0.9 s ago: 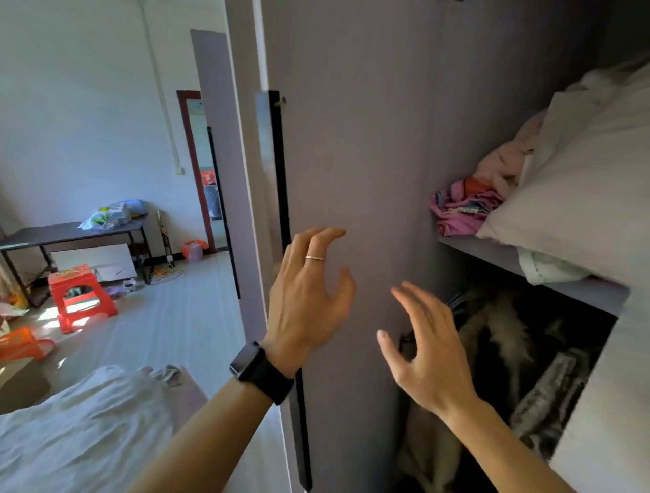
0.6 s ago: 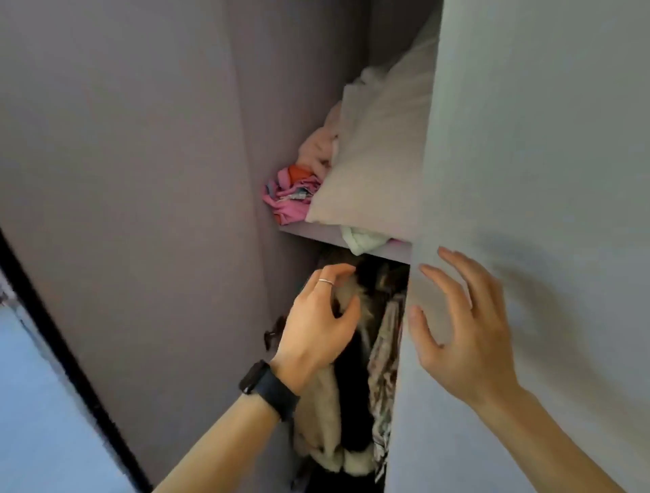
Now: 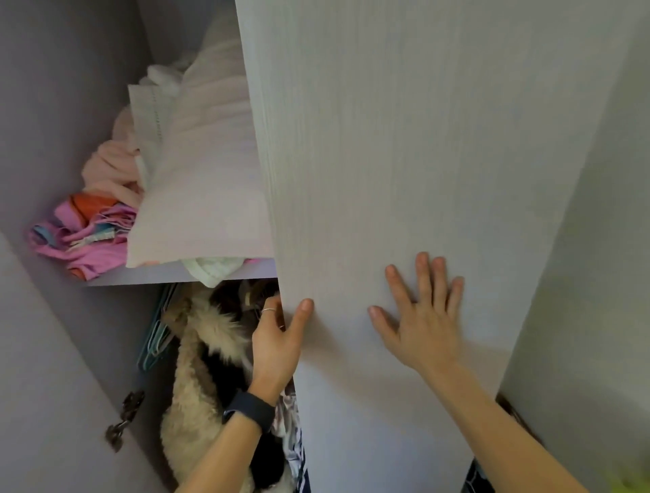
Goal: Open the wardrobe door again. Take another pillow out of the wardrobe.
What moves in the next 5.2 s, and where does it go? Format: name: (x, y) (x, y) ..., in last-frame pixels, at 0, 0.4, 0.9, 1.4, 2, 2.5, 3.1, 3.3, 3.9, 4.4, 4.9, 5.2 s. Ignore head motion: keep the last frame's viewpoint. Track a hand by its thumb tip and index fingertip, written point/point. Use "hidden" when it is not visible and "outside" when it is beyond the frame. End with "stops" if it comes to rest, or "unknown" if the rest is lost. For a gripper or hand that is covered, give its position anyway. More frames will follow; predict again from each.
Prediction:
pale right wardrobe door: (427, 213) (399, 268) (449, 421) outside outside outside outside hidden hidden hidden hidden hidden
pink pillow with bow patch: (208, 168) (208, 168) (208, 168) (208, 168) (208, 168) (208, 168) (208, 168) (208, 168) (262, 95) (265, 94) (253, 110) (213, 202)
left hand: (308, 301)/(299, 305) (306, 332)/(296, 334) outside outside outside (364, 399)/(376, 371) (223, 126)/(226, 99) (222, 77)/(213, 60) (253, 77)/(219, 64) (249, 56)/(222, 48) (217, 64)/(174, 60) (150, 165)/(95, 160)
right hand: (375, 305)/(395, 262) (381, 333)/(405, 295) outside outside outside (425, 443)/(426, 414) (348, 107)/(353, 91) (329, 49)/(358, 58) (303, 83)/(346, 80) (319, 71)/(348, 71) (309, 82)/(340, 84) (269, 173)/(306, 179)

